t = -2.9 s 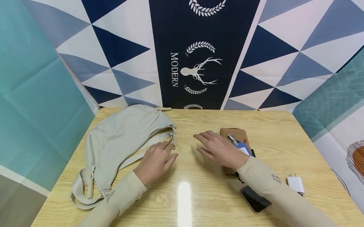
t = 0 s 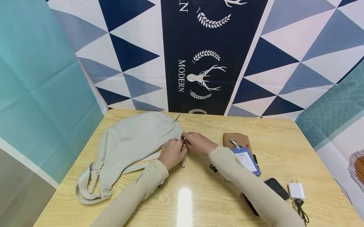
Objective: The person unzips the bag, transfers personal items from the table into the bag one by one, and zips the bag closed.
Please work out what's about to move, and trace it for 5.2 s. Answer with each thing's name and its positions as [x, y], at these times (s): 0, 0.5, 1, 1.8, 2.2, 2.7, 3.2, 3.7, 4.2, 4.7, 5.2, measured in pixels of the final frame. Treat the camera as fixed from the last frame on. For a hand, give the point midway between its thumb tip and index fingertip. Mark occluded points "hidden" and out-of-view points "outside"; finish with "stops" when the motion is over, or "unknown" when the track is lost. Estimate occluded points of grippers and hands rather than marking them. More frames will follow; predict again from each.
light gray shoulder bag: [136, 140] [149, 143] [158, 145] [164, 147] [167, 148] stops
left hand: [188, 149] [197, 160] [200, 171] [197, 171] [195, 172] [187, 172] [179, 169] [169, 170] [157, 170] [143, 169] [129, 171]
right hand: [189, 141] [199, 154] [207, 162] [212, 171] [216, 177] stops

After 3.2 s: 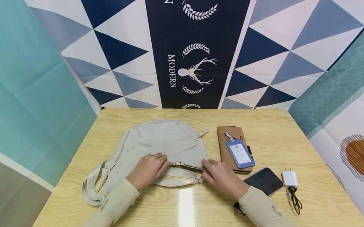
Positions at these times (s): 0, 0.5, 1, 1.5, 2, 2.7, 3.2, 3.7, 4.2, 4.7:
left hand: [173, 164] [163, 166] [151, 167] [137, 167] [124, 169] [116, 168] [128, 168] [151, 168] [154, 165] [155, 157]
right hand: [209, 171] [209, 171] [208, 171] [208, 171] [208, 171] [208, 171] [208, 171] [208, 172] [211, 166] [211, 161]

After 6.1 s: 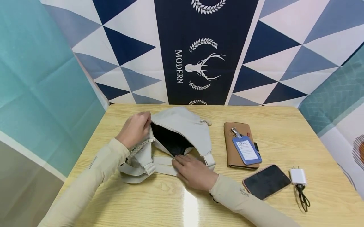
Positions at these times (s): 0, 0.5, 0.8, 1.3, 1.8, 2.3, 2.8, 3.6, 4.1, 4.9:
light gray shoulder bag: [172, 132] [165, 126] [166, 126] [172, 133] [174, 134] [174, 135] [169, 142] [175, 132] [173, 130] [172, 129]
left hand: [154, 122] [143, 101] [146, 100] [160, 116] [170, 124] [181, 126] [189, 127] [176, 130] [165, 115] [168, 107]
right hand: [180, 168] [184, 171] [185, 170] [191, 142] [198, 123] [196, 123] [204, 131] [222, 139] [245, 150] [245, 151]

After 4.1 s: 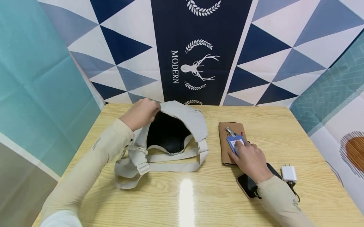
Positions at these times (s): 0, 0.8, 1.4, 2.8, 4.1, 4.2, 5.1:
blue ID badge holder: [239, 147] [237, 149] [226, 155] [162, 143] stops
left hand: [161, 113] [164, 106] [167, 109] [167, 112] [165, 115] stops
right hand: [239, 148] [239, 149] [231, 157] [166, 144] [169, 156] [173, 158] [237, 156]

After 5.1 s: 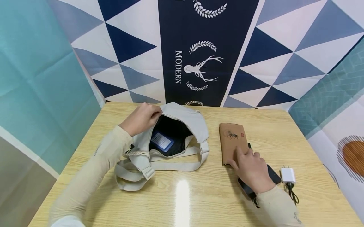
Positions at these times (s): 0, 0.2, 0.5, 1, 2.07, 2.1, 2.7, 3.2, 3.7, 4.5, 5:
brown long wallet: [234, 144] [235, 144] [235, 145] [233, 145] [231, 144] [231, 144] [230, 141] [222, 143] [195, 152] [183, 142] [177, 145]
left hand: [167, 115] [167, 115] [167, 115] [165, 114] [169, 116] [169, 116] [168, 116] [168, 111] [168, 112] [170, 117] [173, 120]
right hand: [238, 157] [239, 158] [238, 160] [237, 159] [240, 152] [240, 151] [241, 149] [237, 159] [214, 168] [196, 155] [185, 153]

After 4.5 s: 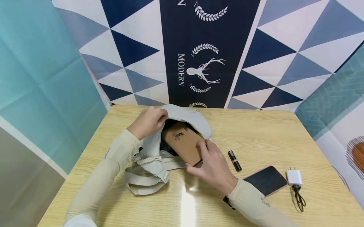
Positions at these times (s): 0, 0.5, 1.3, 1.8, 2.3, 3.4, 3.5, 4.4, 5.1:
light gray shoulder bag: [173, 132] [175, 135] [177, 136] stops
brown long wallet: [185, 143] [180, 145] [180, 146] [180, 149] [179, 143] stops
black lipstick tube: [235, 161] [235, 161] [235, 161] [235, 161] [235, 161] [235, 161] [235, 161] [235, 161] [218, 165]
left hand: [173, 118] [175, 121] [177, 124] [176, 125] [174, 125] [174, 129] [175, 130] stops
right hand: [198, 155] [188, 154] [184, 154] [188, 158] [193, 151] [202, 160] [203, 160] [206, 172] [233, 169]

